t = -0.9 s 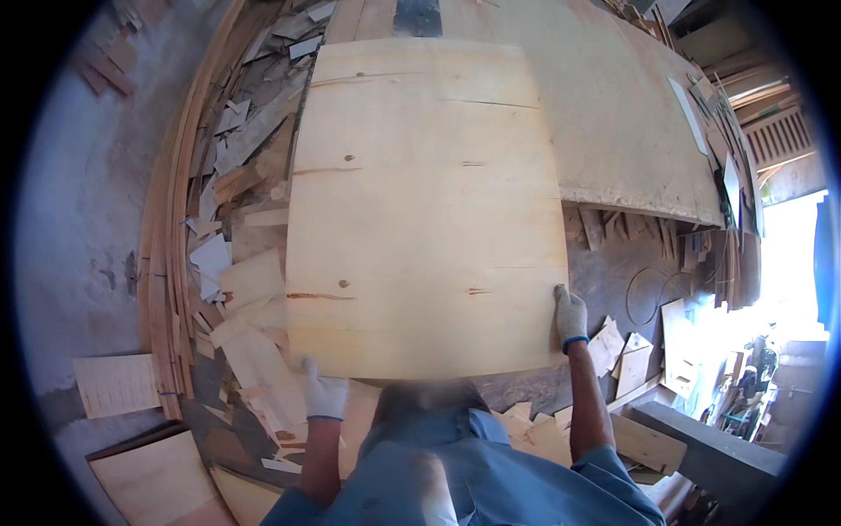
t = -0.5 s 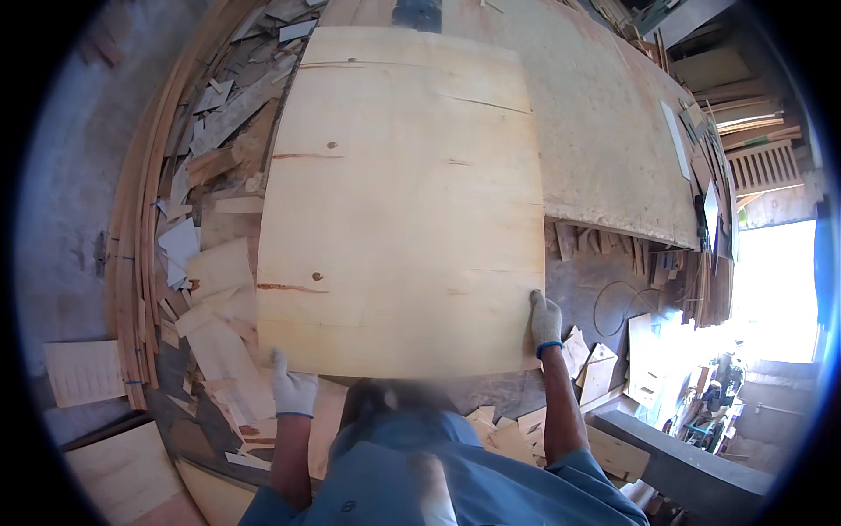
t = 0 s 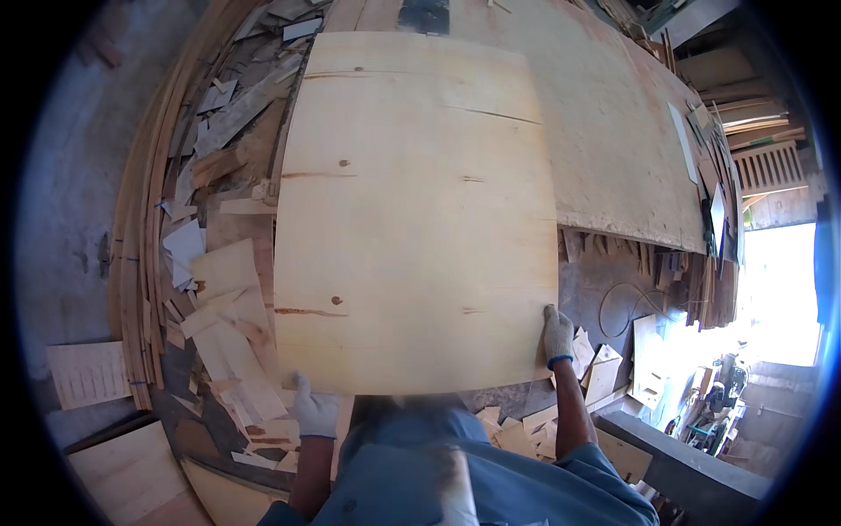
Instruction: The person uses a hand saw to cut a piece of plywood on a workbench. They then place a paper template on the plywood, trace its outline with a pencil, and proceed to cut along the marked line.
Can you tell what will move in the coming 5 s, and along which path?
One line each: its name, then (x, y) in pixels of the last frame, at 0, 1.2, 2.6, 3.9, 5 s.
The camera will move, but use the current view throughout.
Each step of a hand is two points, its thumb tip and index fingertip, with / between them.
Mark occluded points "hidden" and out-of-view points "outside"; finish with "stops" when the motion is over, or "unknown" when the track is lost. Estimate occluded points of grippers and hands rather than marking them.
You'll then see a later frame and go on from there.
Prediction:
large pale plywood sheet: (415, 216) (415, 199) (413, 152) (415, 129) (413, 157)
narrow plywood offcut strip: hidden hidden hidden (390, 27) (361, 13)
left hand: (297, 372)/(303, 358) (284, 367)/(288, 351) (281, 288)/(284, 279) (364, 8)/(356, 9) (321, 12)/(310, 7)
right hand: (549, 305)/(543, 319) (559, 292)/(553, 307) (541, 237)/(535, 255) (549, 272)/(544, 287) (541, 258)/(533, 270)

